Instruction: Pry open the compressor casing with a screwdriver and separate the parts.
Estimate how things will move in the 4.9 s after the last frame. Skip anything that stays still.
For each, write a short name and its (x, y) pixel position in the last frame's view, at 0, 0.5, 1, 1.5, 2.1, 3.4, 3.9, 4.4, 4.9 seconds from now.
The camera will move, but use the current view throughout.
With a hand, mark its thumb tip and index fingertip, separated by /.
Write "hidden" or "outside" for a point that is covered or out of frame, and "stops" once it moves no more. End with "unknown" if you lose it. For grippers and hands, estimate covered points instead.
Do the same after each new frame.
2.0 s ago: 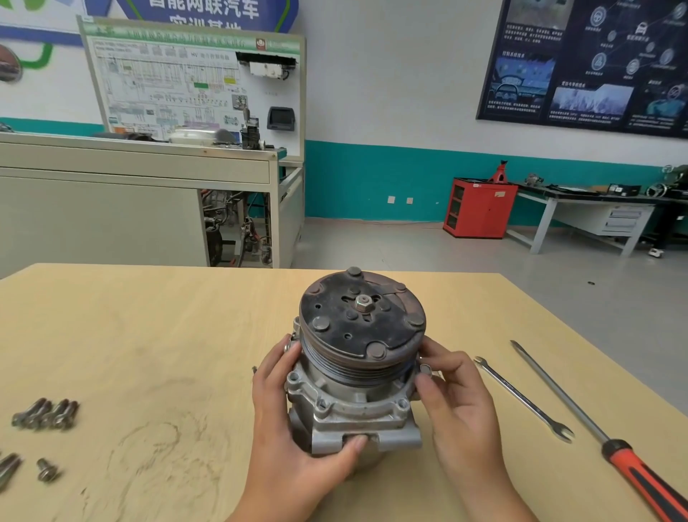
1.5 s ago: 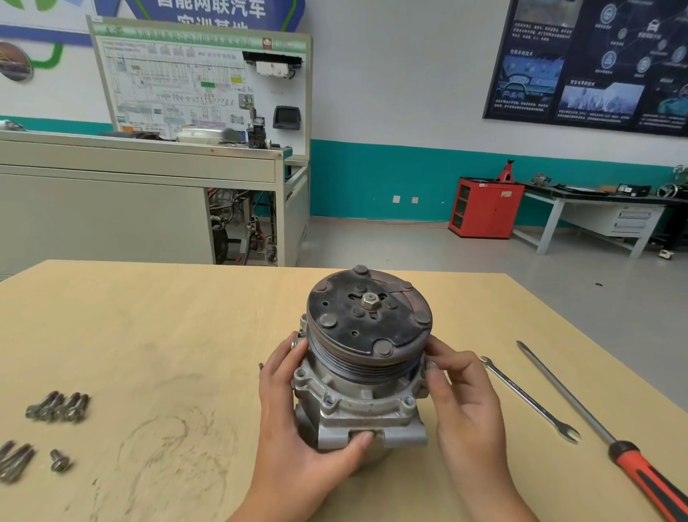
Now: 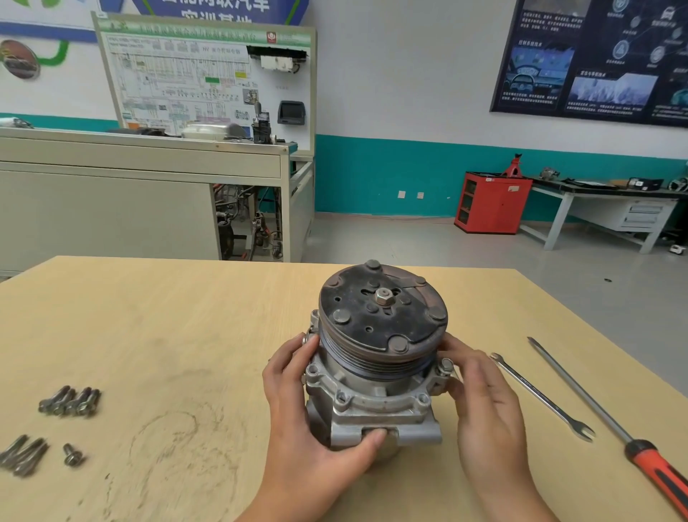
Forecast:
short steel bolt: (446, 366) (447, 366) (447, 365) (447, 364) (448, 364) (446, 360) (446, 360) (436, 353) (475, 349)
left hand: (388, 437)/(328, 334) (388, 435)/(328, 333) (387, 438)/(327, 333) (387, 436)/(327, 333) (386, 435)/(327, 333) (384, 440)/(326, 338) (379, 434)/(323, 334) (375, 432)/(305, 338) (373, 437)/(307, 338)
right hand: (455, 357)/(436, 350) (460, 355)/(434, 345) (461, 356)/(436, 348) (463, 358)/(438, 344) (437, 365)/(444, 342) (431, 373)/(444, 363) (441, 365)/(441, 352) (435, 365)/(445, 359) (493, 341)/(487, 324)

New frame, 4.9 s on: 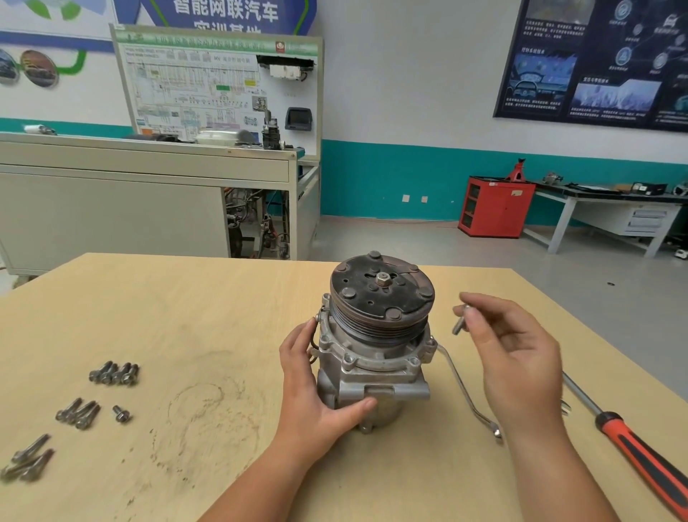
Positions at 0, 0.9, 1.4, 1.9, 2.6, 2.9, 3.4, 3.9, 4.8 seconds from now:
short steel bolt: (459, 324) (77, 459) stops
left hand: (374, 394)/(319, 317) (8, 510)/(15, 481) (367, 388)/(322, 309) unknown
right hand: (468, 311)/(464, 298) (57, 468)/(60, 455) (588, 441)/(618, 433) unknown

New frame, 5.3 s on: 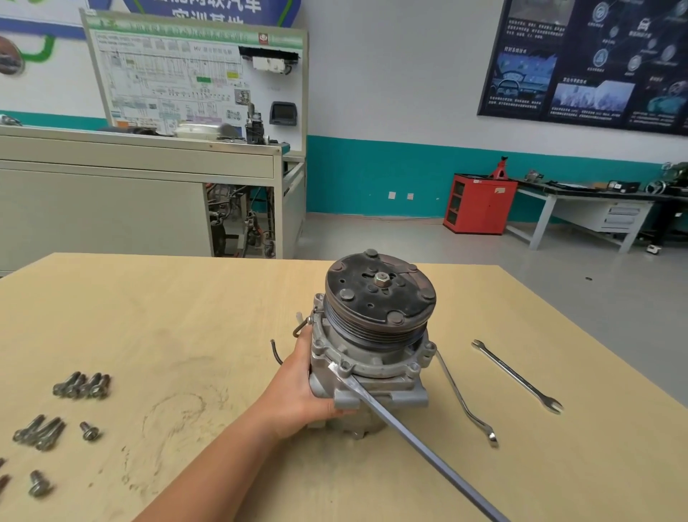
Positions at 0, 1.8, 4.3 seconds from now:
compressor front cover with black clutch pulley: (377, 313) (377, 313) outside

